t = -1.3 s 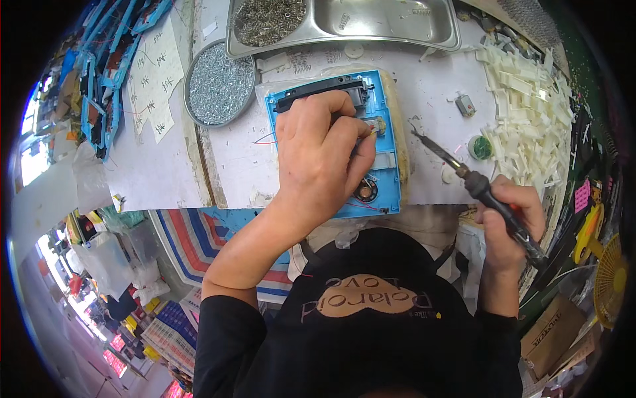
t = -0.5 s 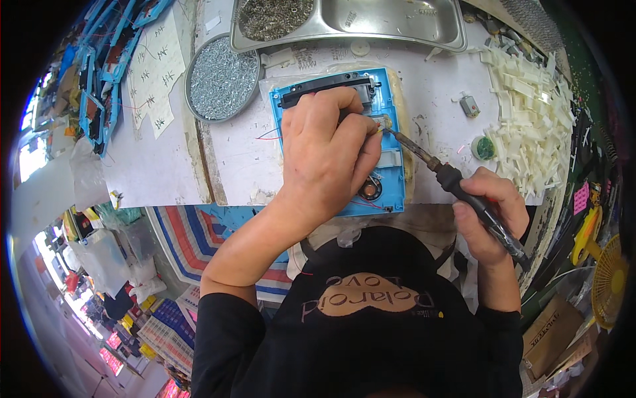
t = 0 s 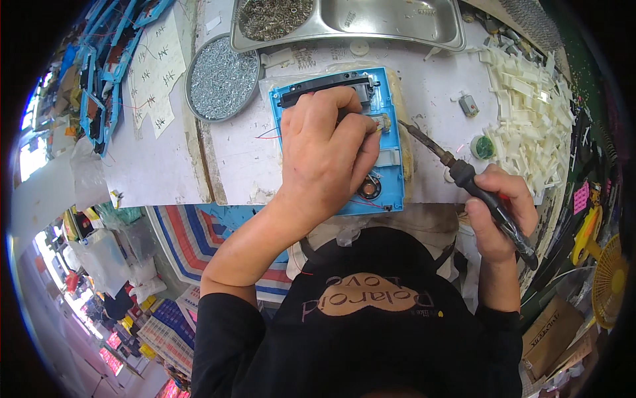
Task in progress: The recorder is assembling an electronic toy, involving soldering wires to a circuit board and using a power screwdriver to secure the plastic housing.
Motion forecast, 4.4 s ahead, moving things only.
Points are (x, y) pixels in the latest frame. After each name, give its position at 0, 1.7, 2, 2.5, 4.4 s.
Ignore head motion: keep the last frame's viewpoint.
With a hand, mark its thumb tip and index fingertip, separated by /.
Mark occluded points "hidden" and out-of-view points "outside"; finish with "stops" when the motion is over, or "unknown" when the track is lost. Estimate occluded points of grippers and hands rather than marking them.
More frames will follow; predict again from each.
soldering iron: (464, 176) (446, 171) (445, 169) (464, 167) (359, 68)
left hand: (367, 137)/(368, 127) (366, 125)/(365, 123) (365, 134)/(363, 131) (364, 137)/(363, 131) (343, 125)/(336, 118)
right hand: (465, 202)/(478, 177) (446, 195)/(457, 172) (444, 194)/(457, 171) (460, 190)/(477, 168) (355, 114)/(344, 63)

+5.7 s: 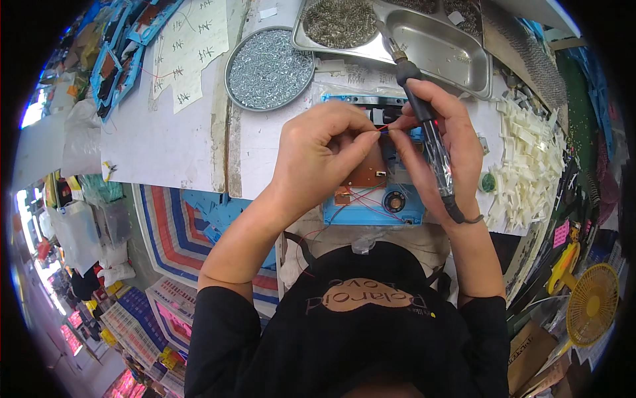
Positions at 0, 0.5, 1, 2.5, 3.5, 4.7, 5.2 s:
soldering iron: (414, 92) (461, 173) (441, 180) (442, 171) (462, 182) (493, 180) (502, 187)
left hand: (370, 137)/(367, 132) (367, 136)/(361, 133) (365, 135)/(359, 133) (368, 136)/(360, 132) (367, 135)/(359, 131) (401, 148)/(406, 136) (389, 165)/(406, 157)
right hand: (393, 131)/(407, 87) (455, 190)/(472, 171) (435, 194)/(449, 181) (441, 184)/(450, 168) (460, 198)/(473, 184) (490, 197)/(508, 180) (497, 204)/(514, 188)

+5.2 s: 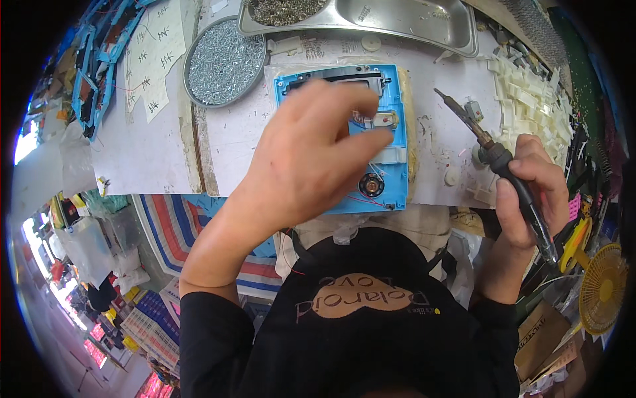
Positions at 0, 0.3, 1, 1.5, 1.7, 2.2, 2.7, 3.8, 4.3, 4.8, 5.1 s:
soldering iron: (500, 160) (489, 163) (452, 207) (451, 207) (450, 207) (447, 205) (482, 207) (451, 207) (545, 218) (607, 225) hidden
left hand: (360, 144)/(376, 133) (366, 162)/(378, 151) (365, 174)/(366, 167) (362, 175)/(369, 165) (360, 175)/(368, 166) (361, 175)/(368, 166) (359, 177)/(373, 167) (358, 177)/(371, 169) (359, 182)/(367, 170) (346, 174)/(355, 166) (330, 174)/(342, 151)
right hand: (496, 181)/(515, 161) (487, 183)/(506, 163) (455, 228)/(462, 204) (455, 227)/(462, 204) (454, 225)/(461, 206) (450, 220)/(456, 203) (483, 224)/(494, 204) (453, 219)/(458, 202) (551, 242)/(559, 217) (616, 224)/(616, 224) (597, 197)/(593, 181)

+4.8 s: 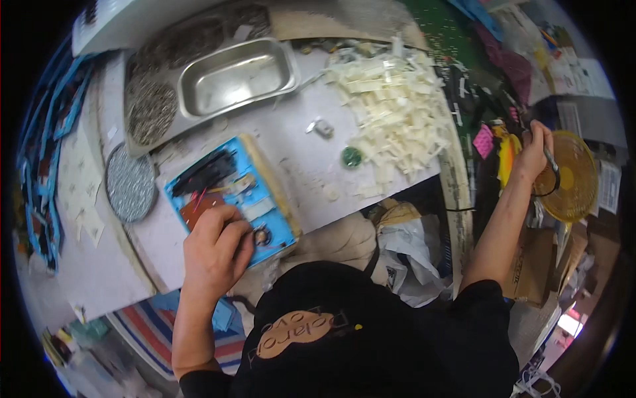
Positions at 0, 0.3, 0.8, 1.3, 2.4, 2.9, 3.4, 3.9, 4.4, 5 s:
blue plastic housing cover: hidden hidden hidden hidden hidden hidden (132, 209) (229, 208) (216, 217) (219, 218)
left hand: (244, 235)/(245, 227) (232, 241)/(227, 222) (234, 237)/(231, 229) (239, 213)/(240, 193) (230, 210)/(232, 191) (235, 173)/(234, 154) (138, 235)/(146, 189) (226, 233)/(173, 193) (224, 254)/(178, 226) (225, 261)/(194, 238)
right hand: (536, 122)/(536, 123) (503, 116)/(492, 106) (275, 233)/(281, 221) (253, 181)/(270, 174) outside unknown

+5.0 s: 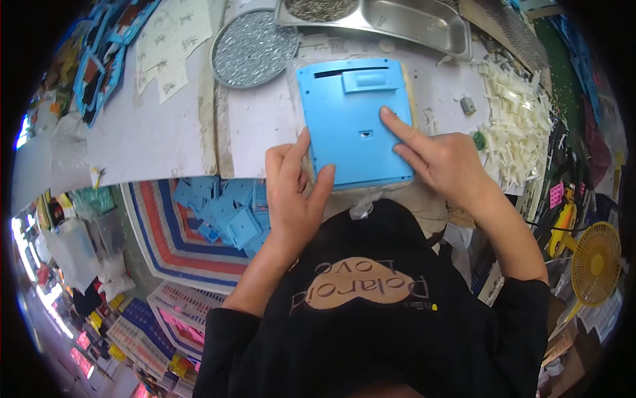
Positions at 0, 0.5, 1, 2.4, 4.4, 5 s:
left hand: (324, 171)/(307, 132) (332, 198)/(315, 133) (251, 64)/(242, 63) (317, 95)/(298, 96) (389, 158)/(398, 152) (247, 66)/(239, 61)
right hand: (401, 151)/(383, 114) (405, 151)/(386, 114) (301, 50)/(294, 43) (411, 66)/(415, 62) (423, 124)/(422, 114) (399, 125)/(402, 113)

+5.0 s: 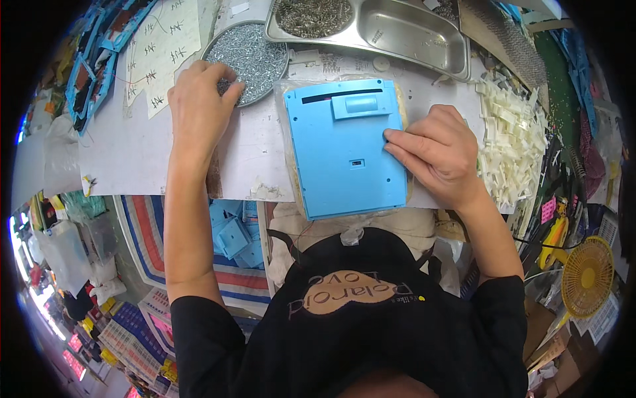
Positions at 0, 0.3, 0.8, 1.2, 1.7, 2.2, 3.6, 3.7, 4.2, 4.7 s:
gray power screwdriver: hidden hidden outside (555, 138) (556, 235) (559, 243) (513, 250) (499, 266) (546, 206) (541, 88)
left hand: (236, 81)/(228, 75) (239, 77)/(230, 77) (239, 64)/(230, 66) (331, 151)/(329, 146) (373, 189)/(372, 183) (364, 184)/(355, 184) (364, 183)/(357, 182) (363, 184)/(358, 183) (364, 188)/(358, 186) (363, 190)/(358, 188)
right hand: (391, 149)/(394, 138) (410, 146)/(408, 124) unknown

